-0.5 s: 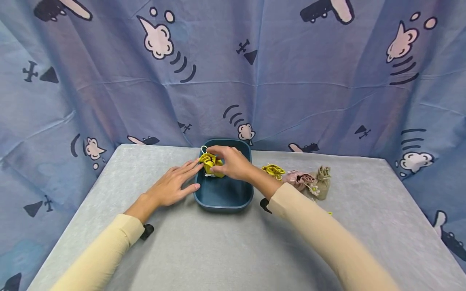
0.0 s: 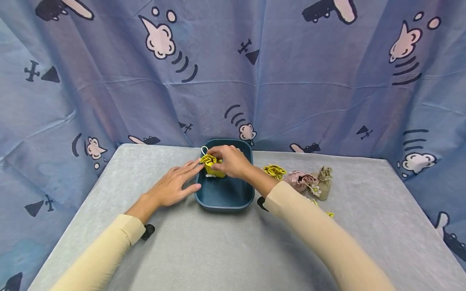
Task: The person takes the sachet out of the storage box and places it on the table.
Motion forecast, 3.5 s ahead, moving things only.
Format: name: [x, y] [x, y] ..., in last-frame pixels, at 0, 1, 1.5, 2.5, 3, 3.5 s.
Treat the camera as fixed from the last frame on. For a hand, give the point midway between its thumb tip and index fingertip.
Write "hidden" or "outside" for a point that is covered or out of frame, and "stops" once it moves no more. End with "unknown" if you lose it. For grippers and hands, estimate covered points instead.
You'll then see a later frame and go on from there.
yellow drawstring sachet: [212, 167] [216, 169] [220, 171] [246, 175] [260, 187] hidden
right hand: [217, 160] [223, 156] [227, 156] [254, 160] [268, 172] unknown

